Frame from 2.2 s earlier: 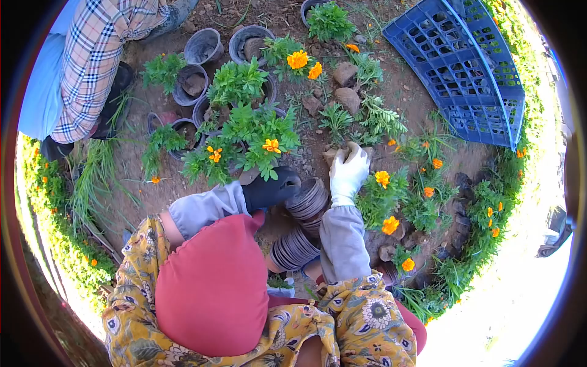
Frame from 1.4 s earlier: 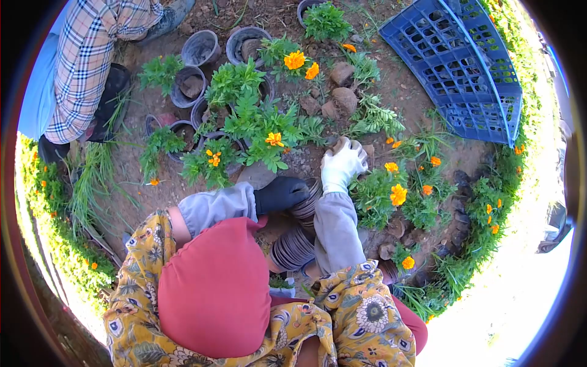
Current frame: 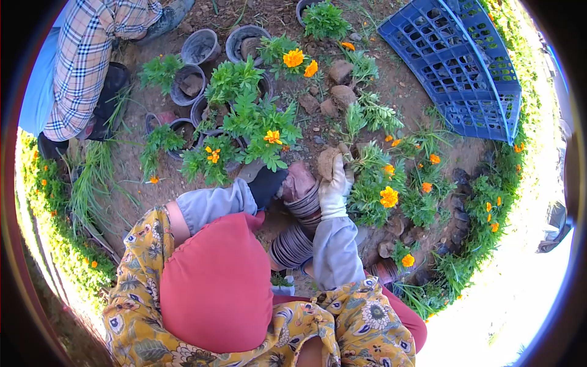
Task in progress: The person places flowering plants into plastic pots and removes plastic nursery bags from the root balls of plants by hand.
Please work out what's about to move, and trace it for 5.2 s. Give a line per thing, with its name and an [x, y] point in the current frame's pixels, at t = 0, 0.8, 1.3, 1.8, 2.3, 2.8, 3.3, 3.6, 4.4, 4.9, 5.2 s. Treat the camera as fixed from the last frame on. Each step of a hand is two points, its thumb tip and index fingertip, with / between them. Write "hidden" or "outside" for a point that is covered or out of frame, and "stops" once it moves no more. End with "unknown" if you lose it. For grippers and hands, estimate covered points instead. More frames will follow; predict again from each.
leafy seedling with root ball: [349, 151] [341, 151] [350, 116] outside outside [249, 14] hidden hidden hidden hidden hidden
small plastic pot: [297, 181] [327, 146] [340, 137] outside [256, 2] [255, 17] hidden hidden hidden hidden hidden
leafy seedling with root ball: [362, 105] [362, 105] [362, 105] [362, 105] [364, 104] [373, 115] [392, 132] [387, 134] [336, 129] [328, 129] [327, 130]
stack of nested plastic pots: [305, 204] [305, 204] [305, 204] [305, 204] [305, 204] [317, 200] [321, 203] [322, 201] [310, 201] stops
left hand: [289, 174]/[289, 179] [313, 171]/[318, 161] [321, 164]/[325, 156] [279, 1]/outside [258, 23]/[254, 19] [311, 187]/[304, 182] [313, 188]/[312, 192] [315, 183]/[311, 185] [299, 178]/[297, 172] [288, 169]/[296, 161] [293, 179]/[299, 165]
right hand: [339, 154]/[342, 144] [326, 154]/[349, 142] [381, 145]/[389, 131] [364, 138]/[364, 127] [342, 93]/[359, 95] [353, 126]/[362, 127] [373, 139]/[375, 137] [367, 140]/[370, 139] [323, 159]/[337, 149] [318, 162]/[331, 151] [317, 163]/[330, 152]

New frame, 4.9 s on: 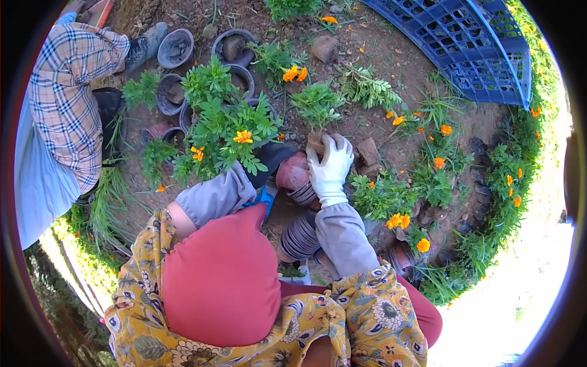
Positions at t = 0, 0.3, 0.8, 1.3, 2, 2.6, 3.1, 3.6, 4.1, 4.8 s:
leafy seedling with root ball: [317, 115] [316, 116] [313, 116] [326, 112] [375, 107] [438, 117] [383, 81] [356, 83] outside [177, 45]
small plastic pot: [293, 171] [292, 172] [291, 171] [294, 160] [310, 133] [356, 101] [353, 103] [337, 99] [288, 15] [200, 39]
small plastic pot: hidden hidden hidden hidden [327, 152] hidden hidden hidden [313, 124] [313, 124]
left hand: [285, 161]/[292, 151] [289, 171]/[295, 156] [291, 164]/[300, 155] [289, 144]/[287, 143] [290, 155]/[292, 151] [346, 129]/[346, 120] [351, 129]/[349, 118] [341, 126]/[344, 107] [276, 49]/[273, 39] [227, 63]/[232, 56]
right hand: [311, 151]/[323, 137] [310, 152]/[322, 139] [309, 152]/[321, 139] [316, 147]/[329, 135] [348, 123]/[361, 114] [383, 118]/[394, 95] [352, 114]/[372, 104] [342, 112]/[347, 105] [374, 101]/[376, 85] [349, 60]/[339, 63]

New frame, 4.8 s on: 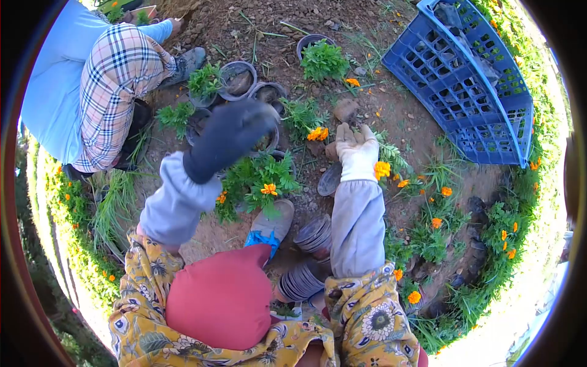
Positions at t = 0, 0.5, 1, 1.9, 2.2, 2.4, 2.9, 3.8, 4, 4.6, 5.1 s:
small plastic pot: [330, 180] [346, 178] [366, 161] [337, 98] [334, 114] stops
marigold with two long-stemmed orange blooms: [378, 147] [417, 143] [418, 153] [326, 115] [343, 171] stops
stack of nested plastic pots: [315, 237] [315, 237] [315, 237] [315, 237] [330, 246] [336, 248] [339, 250] [318, 259] [303, 261] [309, 262] [307, 264]
left hand: [271, 122]/[274, 115] [336, 201]/[332, 186] [349, 177]/[356, 169] [341, 139]/[338, 133] [321, 222]/[320, 222] [335, 227]/[330, 225] [337, 249]/[336, 240] [332, 261]/[326, 250] [319, 253]/[315, 246] [316, 245]/[313, 245] [323, 241]/[312, 242]
right hand: [367, 125]/[357, 126] [397, 128]/[391, 125] [388, 158]/[386, 151] [462, 250]/[459, 242] [378, 287]/[373, 273] [343, 272]/[345, 255] [343, 265]/[355, 237] [339, 273]/[337, 262] [335, 270]/[336, 257] [330, 266]/[332, 251] [325, 260]/[326, 253]

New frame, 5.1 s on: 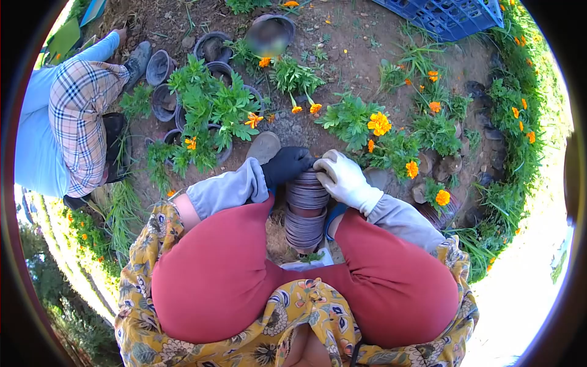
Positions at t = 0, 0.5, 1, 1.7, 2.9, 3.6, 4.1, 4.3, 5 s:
small plastic pot: hidden [306, 149] [319, 148] [318, 145] [315, 144] stops
left hand: [315, 160]/[306, 165] [295, 129]/[292, 136] [320, 160]/[321, 159] [307, 132]/[313, 135] [308, 133]/[309, 135] [305, 130]/[308, 135] [302, 135]/[307, 137] [303, 135]/[307, 137] [301, 129]/[307, 133]
right hand: [322, 177]/[320, 169] [321, 179]/[323, 165] [328, 161]/[338, 134] [330, 169]/[338, 131] [328, 171]/[331, 133] [328, 169]/[326, 133] stops

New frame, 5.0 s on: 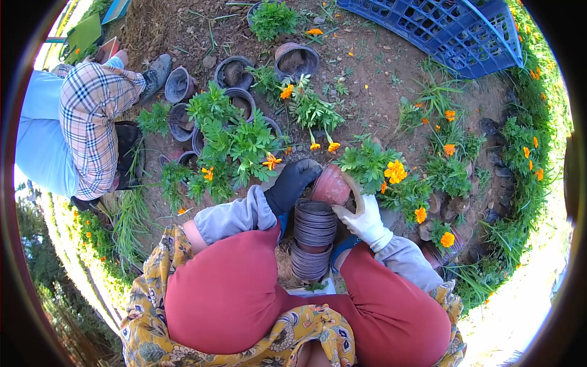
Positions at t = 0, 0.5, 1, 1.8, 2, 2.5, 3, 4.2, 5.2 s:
small plastic pot: [327, 183] [324, 185] [312, 170] [325, 158] [339, 158] [335, 153] [253, 3] [268, 35] [268, 35]
marigold with large yellow-orange bloom: [369, 163] [369, 163] [370, 165] [406, 153] [415, 162] [350, 159] outside [247, 16] [247, 16]
small plastic pot: hidden hidden [344, 190] [347, 186] [347, 186] [347, 186] [347, 186] [351, 172] [346, 164]
marigold with orange bloom: [406, 195] [406, 195] [406, 195] [406, 195] [406, 195] [406, 195] hidden [426, 161] [370, 173]
left hand: [317, 169]/[322, 172] [319, 170]/[322, 176] [291, 160]/[294, 162] [308, 181]/[315, 170] [322, 178]/[327, 168] [326, 178]/[332, 169] [250, 35]/[248, 29] [335, 182]/[336, 177] [323, 187]/[330, 181]
right hand: [336, 210]/[345, 174] [334, 209]/[342, 176] [356, 195]/[363, 178] [395, 167]/[398, 157] [399, 185]/[400, 177] [357, 173]/[359, 155] [406, 165]/[405, 148] [409, 183]/[423, 172] [368, 187]/[372, 175]

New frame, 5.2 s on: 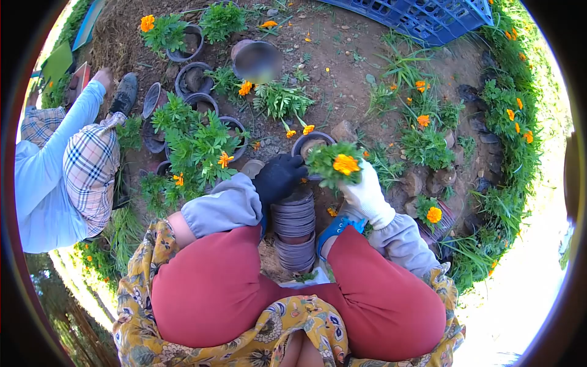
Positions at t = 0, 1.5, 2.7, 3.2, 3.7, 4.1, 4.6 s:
small plastic pot: [314, 154] [225, 21] [225, 21] [225, 21] [225, 21] [225, 21] hidden
marigold with orange bloom: [335, 161] [218, 22] [218, 22] [218, 22] [218, 22] [218, 22] hidden
small plastic pot: hidden hidden [305, 180] [322, 172] [318, 173] [326, 138] [257, 21]
marigold with two orange blooms: [383, 168] [383, 168] [383, 168] [414, 169] [298, 174] [298, 108] [210, 18]
left hand: [295, 180]/[301, 173] [271, 99]/[272, 96] [306, 167]/[299, 170] [299, 187]/[308, 179] [306, 186]/[315, 177] [308, 168]/[316, 155] [261, 35]/[257, 38]
right hand: [335, 176]/[339, 162] [385, 156]/[384, 144] [359, 204]/[352, 203] [405, 181]/[405, 167] [336, 183]/[335, 164] [371, 167]/[369, 155] [377, 164]/[376, 153]

